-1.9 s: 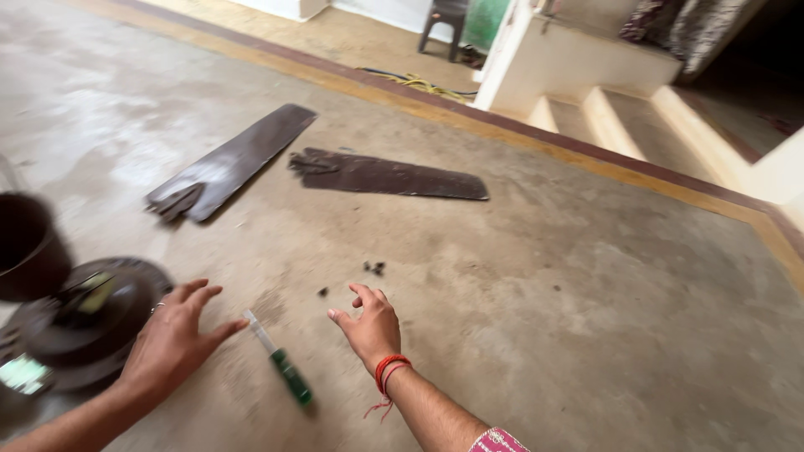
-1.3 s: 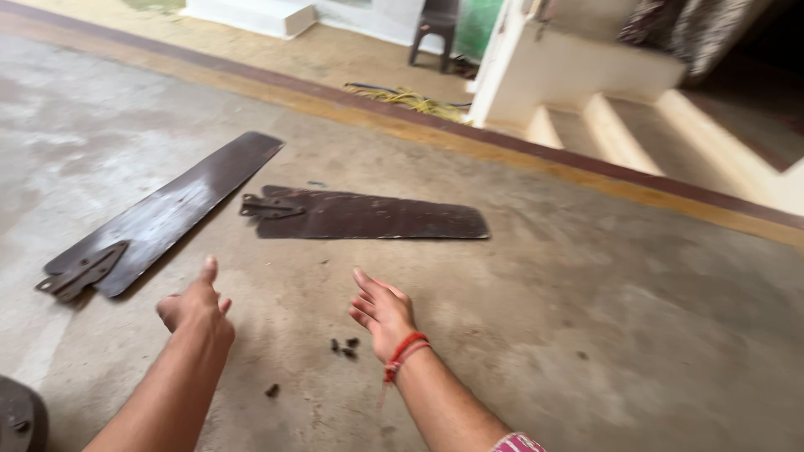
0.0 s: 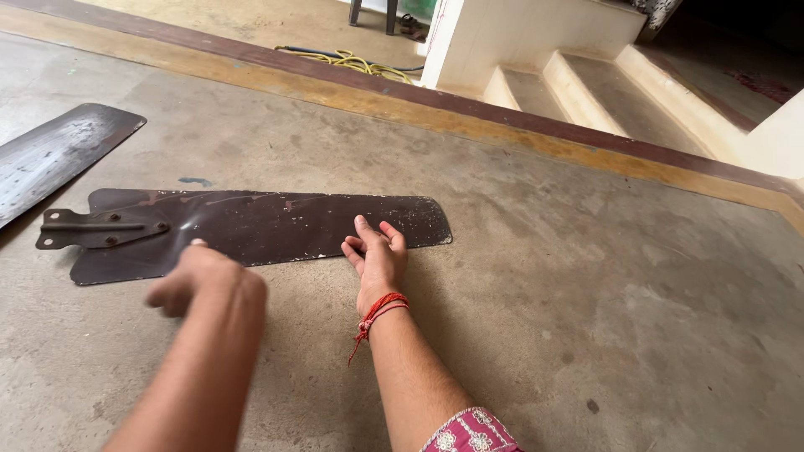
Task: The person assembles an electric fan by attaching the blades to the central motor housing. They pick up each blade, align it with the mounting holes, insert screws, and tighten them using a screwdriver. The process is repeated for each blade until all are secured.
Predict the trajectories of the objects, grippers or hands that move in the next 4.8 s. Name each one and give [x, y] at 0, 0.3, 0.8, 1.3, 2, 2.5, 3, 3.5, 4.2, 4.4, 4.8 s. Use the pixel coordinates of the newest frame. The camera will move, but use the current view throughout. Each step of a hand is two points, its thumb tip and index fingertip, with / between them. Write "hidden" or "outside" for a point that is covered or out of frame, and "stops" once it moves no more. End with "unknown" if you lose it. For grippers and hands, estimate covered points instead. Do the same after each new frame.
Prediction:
brown chipped fan blade: [266, 230] [262, 226] [268, 216] [271, 211] [264, 209] outside outside outside outside outside outside
left hand: [202, 229]/[183, 270] [211, 217]/[202, 253] [208, 217]/[202, 240] [205, 222]/[202, 236] [149, 209]/[147, 221] outside outside outside outside outside outside
right hand: [359, 220]/[378, 223] [360, 223]/[378, 219] [355, 217]/[347, 243] [337, 209]/[343, 223] [375, 230]/[379, 235] [357, 420]/[367, 406] outside outside outside outside outside

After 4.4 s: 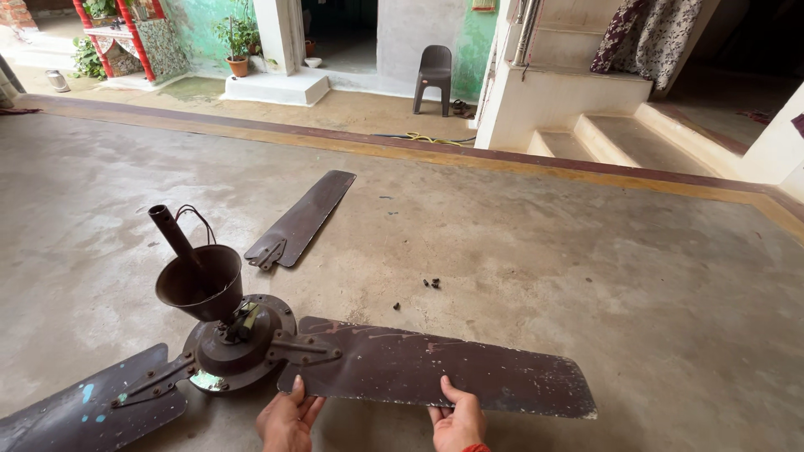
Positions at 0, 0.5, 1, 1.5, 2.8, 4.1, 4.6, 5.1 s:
brown chipped fan blade: [425, 369] [416, 395] [403, 416] [411, 413] [369, 401] stops
small dark screw: [436, 280] [436, 280] [436, 280] [436, 280] [436, 280] [423, 278] [422, 279] [421, 290]
left hand: [298, 380]/[303, 384] [296, 392]/[300, 395] [291, 400]/[294, 402] [288, 385]/[286, 389] [358, 319]/[340, 308] [424, 309]/[391, 278] [422, 297]/[399, 278] [420, 302]/[395, 280]
right hand: [445, 380]/[453, 376] [444, 408]/[447, 397] [439, 412]/[440, 405] [440, 423]/[438, 422] [417, 328]/[431, 320] [432, 271]/[433, 267] [424, 276]/[431, 272] [428, 284]/[430, 285]

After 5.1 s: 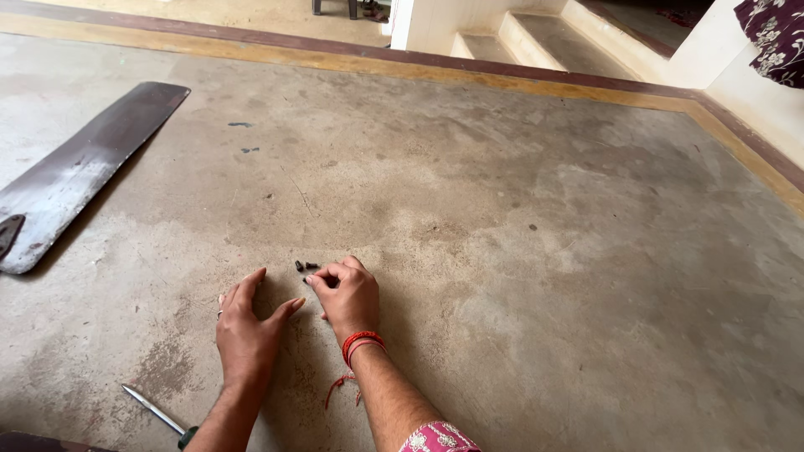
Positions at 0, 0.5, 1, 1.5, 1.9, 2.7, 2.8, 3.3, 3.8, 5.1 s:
brown chipped fan blade: [44, 444] [44, 444] [44, 444] [44, 444] [44, 444] [44, 444] [44, 444] [44, 444] outside outside
small dark screw: [306, 281] [298, 297] [261, 335] [178, 337] [93, 374] outside outside outside outside outside
left hand: [302, 306]/[260, 275] [283, 296]/[266, 281] [261, 324]/[256, 325] [191, 306]/[206, 315] [128, 342]/[140, 344] outside outside outside outside outside
right hand: [309, 279]/[314, 281] [304, 293]/[305, 292] [274, 326]/[275, 331] [177, 342]/[183, 323] [93, 381]/[104, 367] outside outside outside outside outside

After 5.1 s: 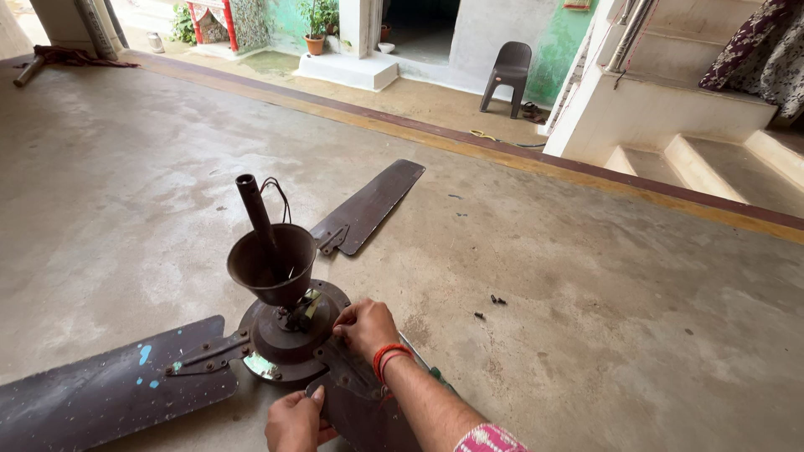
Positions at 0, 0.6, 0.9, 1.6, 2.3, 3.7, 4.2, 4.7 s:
brown chipped fan blade: [382, 421] [375, 415] [372, 414] [390, 426] [401, 412] stops
left hand: [321, 391]/[311, 399] [323, 392]/[315, 402] [326, 388]/[319, 397] [331, 385]/[328, 392] [330, 368]/[302, 363] [339, 366]/[304, 357] stops
right hand: [337, 330]/[335, 328] [340, 337]/[338, 335] [344, 331]/[339, 332] [346, 327]/[344, 327] [345, 329]/[344, 333] [343, 331]/[345, 323] [345, 331]/[345, 324] [353, 330]/[348, 326]

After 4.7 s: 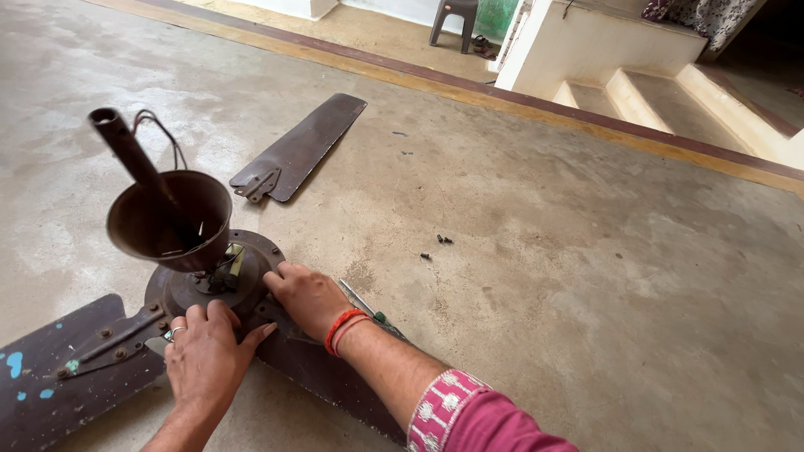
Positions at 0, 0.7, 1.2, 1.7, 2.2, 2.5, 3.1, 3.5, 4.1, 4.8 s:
small dark screw: [426, 256] [426, 256] [426, 256] [426, 256] hidden hidden hidden hidden hidden [260, 303]
left hand: [271, 330]/[227, 325] [270, 329]/[229, 325] [271, 334]/[226, 326] [273, 334]/[241, 315] [385, 284]/[371, 259] [373, 284]/[354, 262] [291, 290]/[274, 294] [228, 308]/[184, 319] [236, 330]/[176, 272] [224, 324]/[182, 285]
right hand: [285, 289]/[279, 285] [262, 290]/[285, 288] [278, 296]/[280, 289] [296, 283]/[325, 283] [408, 270]/[394, 242] [411, 254]/[414, 255] [389, 281]/[377, 278] [328, 300]/[309, 298] [316, 305]/[305, 296] [284, 307]/[271, 301]

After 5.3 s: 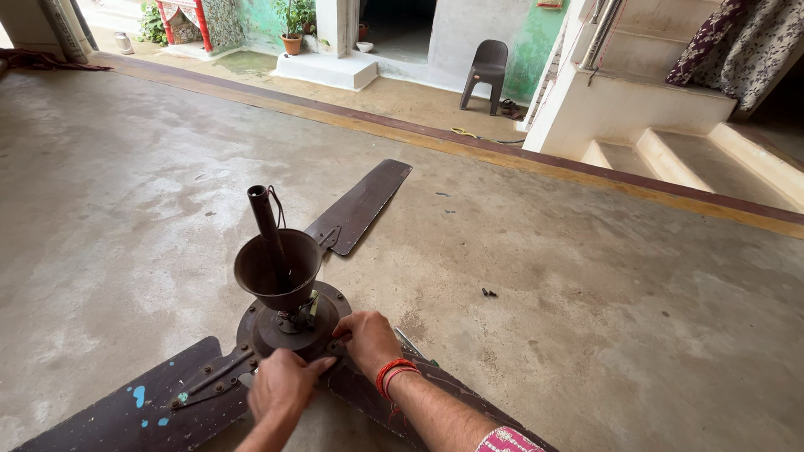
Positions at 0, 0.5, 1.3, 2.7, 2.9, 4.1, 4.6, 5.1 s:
brown chipped fan blade: [442, 392] [450, 395] [429, 404] [454, 406] stops
small dark screw: [335, 336] [338, 342] [331, 357] hidden hidden hidden hidden hidden
left hand: [329, 367]/[306, 382] [340, 384]/[341, 391] [336, 391]/[337, 398] [323, 371]/[301, 372] stops
right hand: [348, 337]/[334, 335] [347, 337]/[335, 336] [338, 350]/[333, 352] [336, 358]/[335, 361] [340, 360]/[340, 364] [330, 366]/[330, 353] [335, 357]/[342, 353] [334, 357]/[337, 352]

